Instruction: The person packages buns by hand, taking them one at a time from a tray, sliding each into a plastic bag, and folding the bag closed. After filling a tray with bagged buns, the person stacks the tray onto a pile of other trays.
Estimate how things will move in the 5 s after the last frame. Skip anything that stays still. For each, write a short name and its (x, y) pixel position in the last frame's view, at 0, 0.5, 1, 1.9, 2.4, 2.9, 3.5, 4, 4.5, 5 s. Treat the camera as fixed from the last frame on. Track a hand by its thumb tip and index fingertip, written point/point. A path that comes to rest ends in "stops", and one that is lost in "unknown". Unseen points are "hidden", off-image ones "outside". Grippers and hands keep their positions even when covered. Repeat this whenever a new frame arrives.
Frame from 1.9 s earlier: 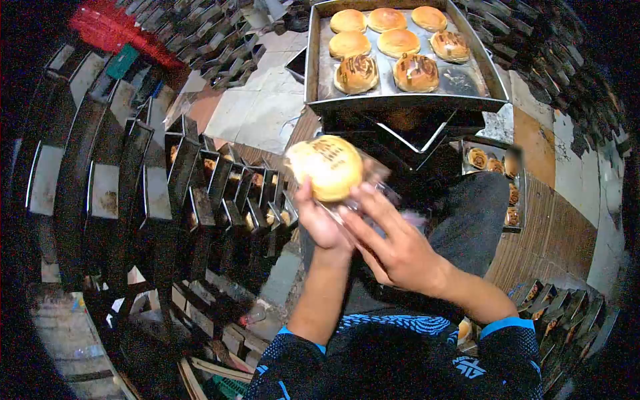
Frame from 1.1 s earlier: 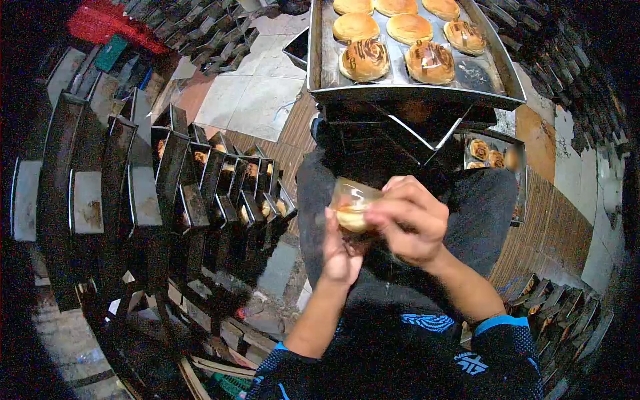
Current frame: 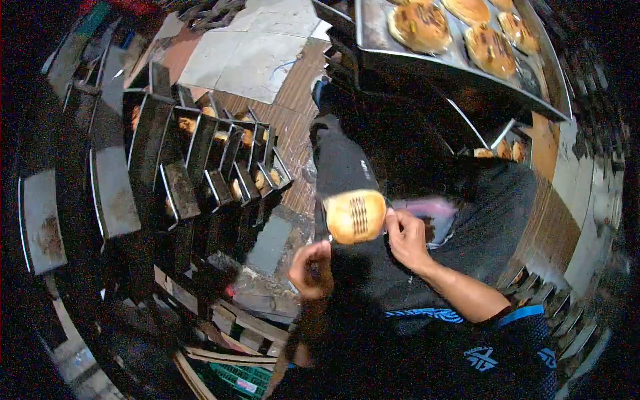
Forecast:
bun in clear printed bag: (355, 216) (368, 190) (533, 75) stops
round golden bun: outside outside outside outside outside (460, 158) (369, 159) (389, 157) (415, 222) (333, 179)
clear printed plastic bag: hidden hidden hidden (404, 136) (387, 171) (409, 162) (358, 155) (380, 162) (401, 208) (333, 178)
left hand: (321, 244)/(318, 241) (281, 191)/(292, 185) (427, 205)/(425, 199) (362, 133)/(359, 128) (339, 126)/(340, 123) (391, 135)/(393, 116) (331, 191)/(378, 130) (356, 160)/(388, 130) (376, 224)/(376, 187) (303, 202)/(300, 199)
right hand: (388, 211)/(390, 221) (395, 211)/(399, 162) (513, 179)/(513, 169) (517, 110)/(520, 105) outside (497, 196)/(499, 155) (436, 293)/(431, 281) (419, 296)/(422, 281) (454, 210)/(456, 206) (387, 178)/(390, 171)

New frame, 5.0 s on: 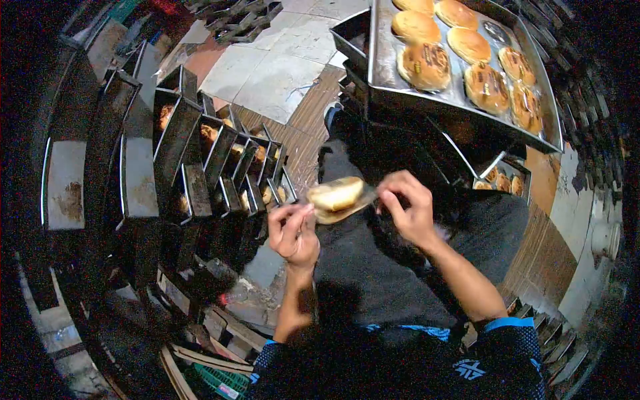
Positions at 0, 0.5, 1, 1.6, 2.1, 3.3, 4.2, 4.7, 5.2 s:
round golden bun: (337, 198) (343, 192) (338, 220) (507, 32) stops
round golden bun: (457, 14) (457, 14) (457, 14) (457, 14) (457, 14) (517, 77) (407, 201) (371, 179) (334, 170)
clear printed plastic bag: (337, 198) (344, 193) (335, 219) (507, 32) stops
clear printed plastic bag: hidden hidden hidden hidden (437, 214) (364, 162) (386, 182) (361, 183) (333, 183)
left hand: (310, 214)/(307, 210) (304, 208)/(307, 208) (303, 215)/(310, 218) (415, 226)/(416, 219) (428, 217)/(426, 202) (338, 144)/(341, 141) (429, 291)/(435, 188) (349, 185)/(377, 157) (309, 172)/(345, 148)
right hand: (384, 199)/(387, 193) (376, 171)/(381, 186) (361, 236)/(354, 207) (526, 104)/(525, 104) (495, 212)/(496, 206) (552, 80)/(524, 70) (431, 295)/(432, 275) (416, 341)/(420, 335) (426, 299)/(422, 286)

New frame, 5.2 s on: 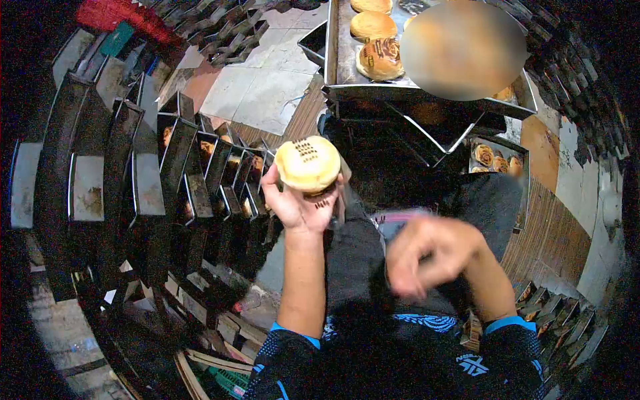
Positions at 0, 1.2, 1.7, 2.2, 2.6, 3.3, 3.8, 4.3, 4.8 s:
round golden bun: (308, 164) (335, 184) (336, 214) (459, 61) (430, 1) stops
round golden bun: (426, 30) (426, 30) (426, 30) (426, 30) (426, 30) (426, 30) (431, 29) (401, 147) (314, 159)
clear printed plastic bag: (314, 178) (338, 186) (337, 214) (460, 62) (429, 1) stops
clear printed plastic bag: hidden hidden hidden hidden hidden (384, 160) (364, 185) (387, 167) (327, 167)
left hand: (277, 164)/(307, 142) (292, 189)/(294, 191) (308, 207)/(300, 202) (354, 178)/(348, 169) (397, 218)/(397, 210) (345, 150)/(345, 151) (314, 159)/(320, 154) (340, 150)/(350, 135) (284, 173)/(325, 138)
right hand: (392, 267)/(388, 255) (352, 153)/(358, 164) (350, 190)/(357, 199) (430, 57)/(426, 16) (404, 145)/(391, 131) (444, 128)/(438, 120) (409, 22)/(423, 13) (416, 177)/(412, 144) (381, 264)/(365, 242)

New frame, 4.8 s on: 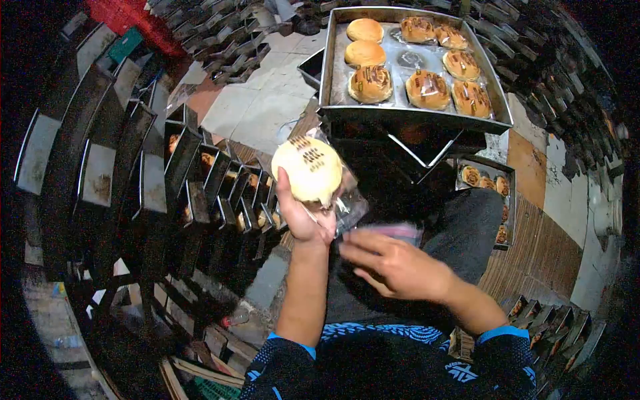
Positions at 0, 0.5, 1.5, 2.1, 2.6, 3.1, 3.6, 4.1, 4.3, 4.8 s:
round golden bun: (307, 169) (312, 180) (322, 203) (309, 230) (422, 60) (418, 55) stops
round golden bun: (364, 54) (364, 54) (364, 54) (364, 54) (364, 54) (364, 54) (364, 54) (367, 49) (387, 92) (345, 175)
clear printed plastic bag: (318, 181) (318, 193) (323, 202) (309, 232) (423, 60) (418, 55) stops
clear printed plastic bag: hidden hidden hidden hidden hidden (398, 235) (337, 162) (326, 183) (329, 163) (351, 181)
left hand: (281, 176)/(317, 149) (283, 178)/(318, 164) (296, 194)/(291, 191) (278, 228)/(283, 233) (358, 202)/(352, 198) (393, 223)/(390, 221) (309, 170)/(310, 171) (298, 175)/(301, 171) (297, 169)/(299, 167) (326, 182)/(339, 158)
right hand: (364, 262)/(350, 240) (381, 237)/(385, 227) (320, 176)/(322, 176) (328, 223)/(324, 207) (432, 54)/(437, 59) (406, 230)/(406, 222) (361, 84)/(365, 79) (356, 48)/(366, 34) (394, 91)/(391, 87) (362, 238)/(344, 196)

